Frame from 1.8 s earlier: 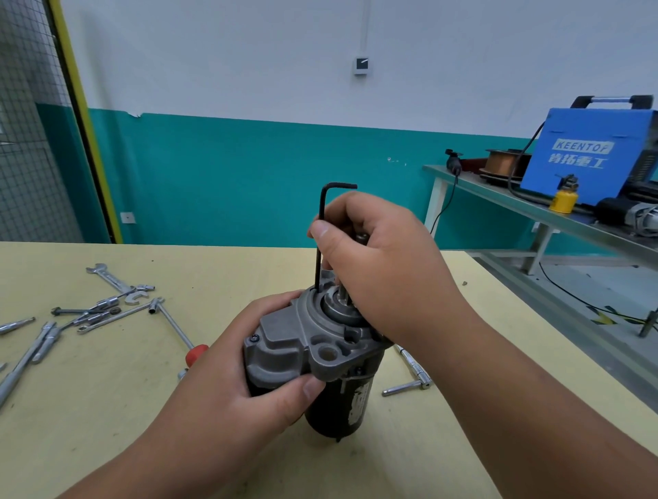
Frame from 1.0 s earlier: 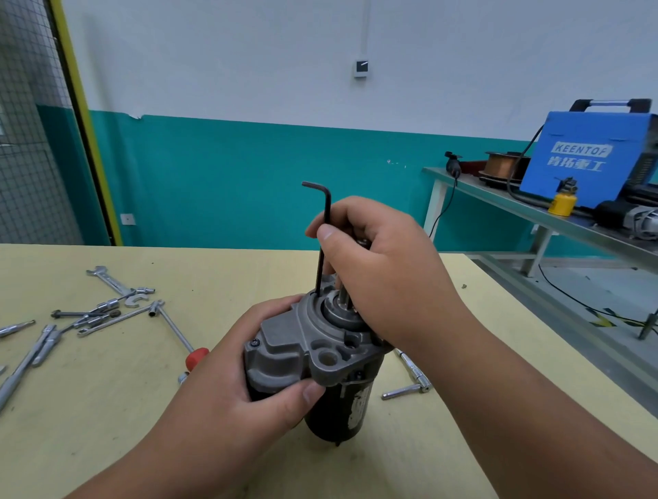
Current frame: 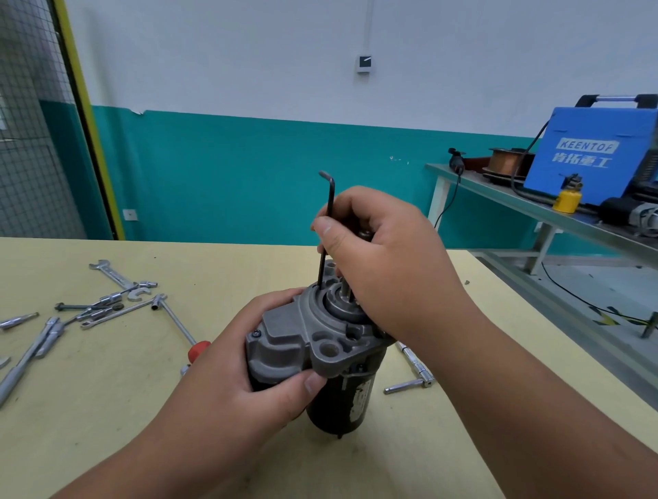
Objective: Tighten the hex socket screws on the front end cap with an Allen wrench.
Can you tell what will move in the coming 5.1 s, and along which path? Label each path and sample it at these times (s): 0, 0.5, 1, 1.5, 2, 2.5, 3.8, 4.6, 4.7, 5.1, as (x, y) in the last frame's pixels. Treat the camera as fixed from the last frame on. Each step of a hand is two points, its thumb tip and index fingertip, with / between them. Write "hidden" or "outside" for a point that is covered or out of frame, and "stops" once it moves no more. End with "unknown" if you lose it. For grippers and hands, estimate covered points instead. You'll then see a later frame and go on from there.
black and gray starter motor: (329, 352) (328, 352) (330, 353) (327, 351) (329, 349) (326, 345) (381, 395) (446, 363) (450, 359) (416, 367)
black Allen wrench: (327, 224) (337, 233) (346, 235) (340, 238) (340, 236) (343, 238) hidden hidden hidden hidden
left hand: (330, 385)/(315, 301) (328, 385)/(316, 301) (325, 381)/(316, 304) (326, 381)/(316, 303) (327, 380)/(317, 304) (329, 378)/(304, 292) (358, 436)/(344, 353) (358, 421)/(351, 309) (352, 426)/(349, 305) (317, 333)/(368, 354)
right hand: (319, 219)/(320, 234) (341, 211)/(317, 162) (367, 182)/(319, 177) (346, 184)/(346, 205) (351, 181)/(355, 209) (366, 179)/(368, 201) (394, 356)/(348, 354) (459, 337)/(406, 312) (466, 333)/(417, 304) (449, 349)/(422, 299)

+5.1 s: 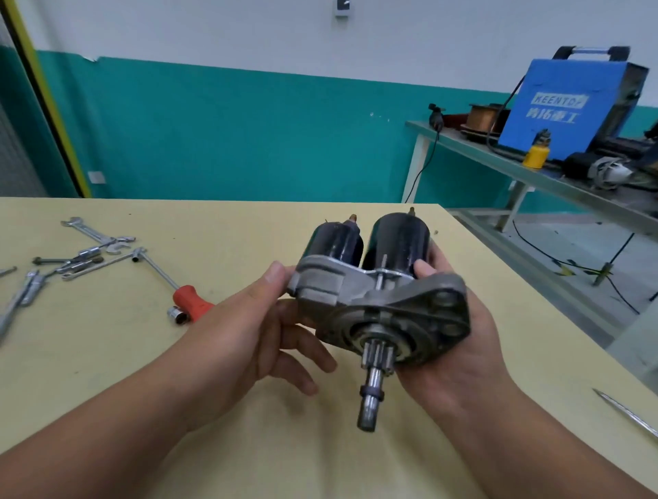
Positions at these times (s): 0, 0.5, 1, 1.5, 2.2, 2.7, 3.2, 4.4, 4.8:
black and gray starter motor: (375, 288) (323, 292) (332, 287) (351, 298) (325, 302) (372, 273) (326, 294) (334, 280) (323, 285)
left hand: (289, 261)/(336, 283) (294, 287)/(285, 253) (322, 325)/(294, 242) (330, 348)/(305, 269) (292, 264)/(329, 286) (271, 248)/(326, 314) (312, 308)/(300, 257) (301, 282)/(304, 266) (322, 318)/(285, 253)
right hand: (402, 269)/(384, 233) (342, 292)/(381, 209) (334, 296)/(326, 265) (342, 327)/(351, 258) (333, 343)/(325, 242) (350, 338)/(356, 276) (324, 332)/(315, 270) (329, 337)/(343, 259) (329, 341)/(313, 285)

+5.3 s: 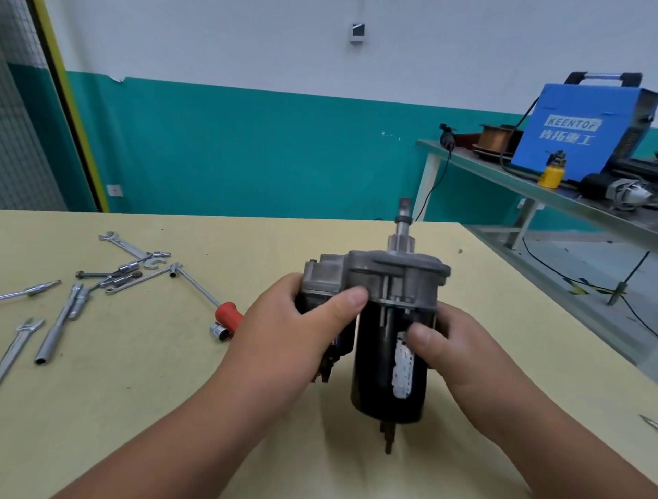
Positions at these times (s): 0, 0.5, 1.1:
black and gray starter motor: (382, 324) (361, 334) (358, 340)
left hand: (356, 290)/(342, 292) (339, 291)/(338, 313) (338, 313)/(293, 344)
right hand: (407, 331)/(376, 310) (379, 311)/(358, 330) (387, 321)/(391, 345)

